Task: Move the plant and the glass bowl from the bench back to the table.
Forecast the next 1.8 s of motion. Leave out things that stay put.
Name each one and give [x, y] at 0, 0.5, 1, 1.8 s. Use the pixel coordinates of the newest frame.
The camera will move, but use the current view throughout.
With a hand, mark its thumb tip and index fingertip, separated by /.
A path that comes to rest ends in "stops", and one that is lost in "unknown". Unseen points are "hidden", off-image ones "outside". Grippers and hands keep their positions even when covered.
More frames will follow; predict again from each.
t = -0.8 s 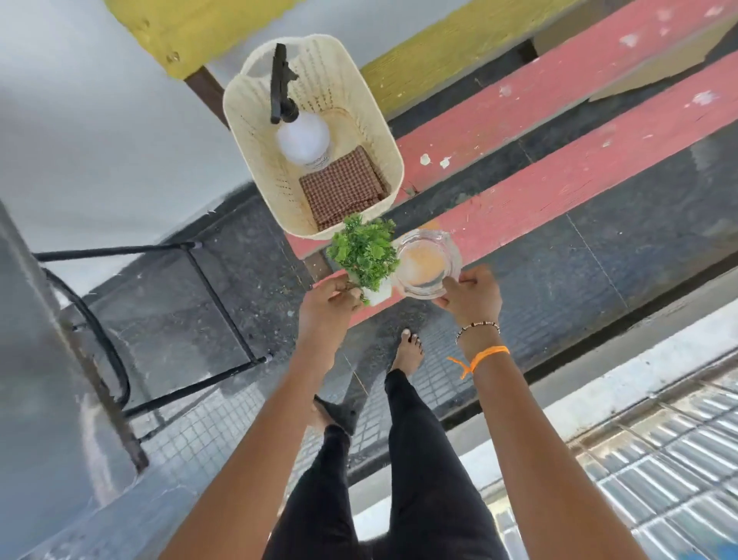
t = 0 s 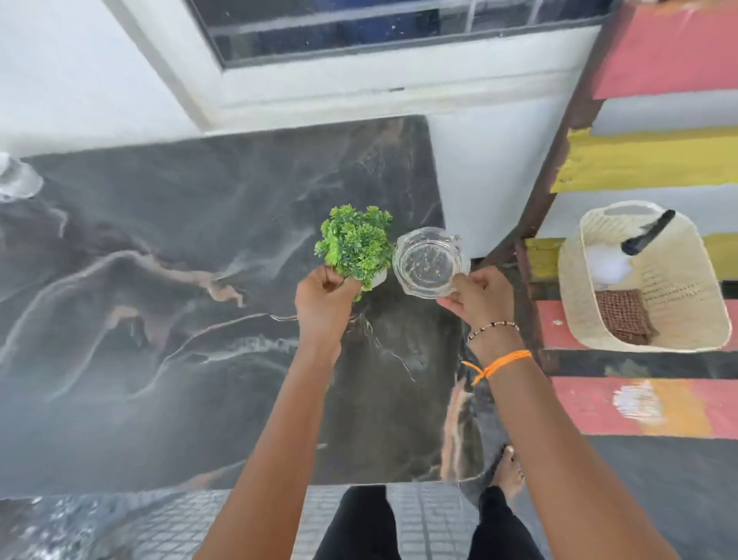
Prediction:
small green plant in white pot: [355, 246] [342, 128] [355, 104] [363, 109]
clear glass bowl: [430, 263] [403, 146] [403, 132] [402, 130]
left hand: [353, 286]/[343, 287] [334, 159]/[321, 159] [347, 133]/[340, 134] [353, 144]/[349, 120]
right hand: [452, 277]/[462, 280] [424, 161]/[423, 167] [420, 148]/[413, 150] [391, 152]/[425, 124]

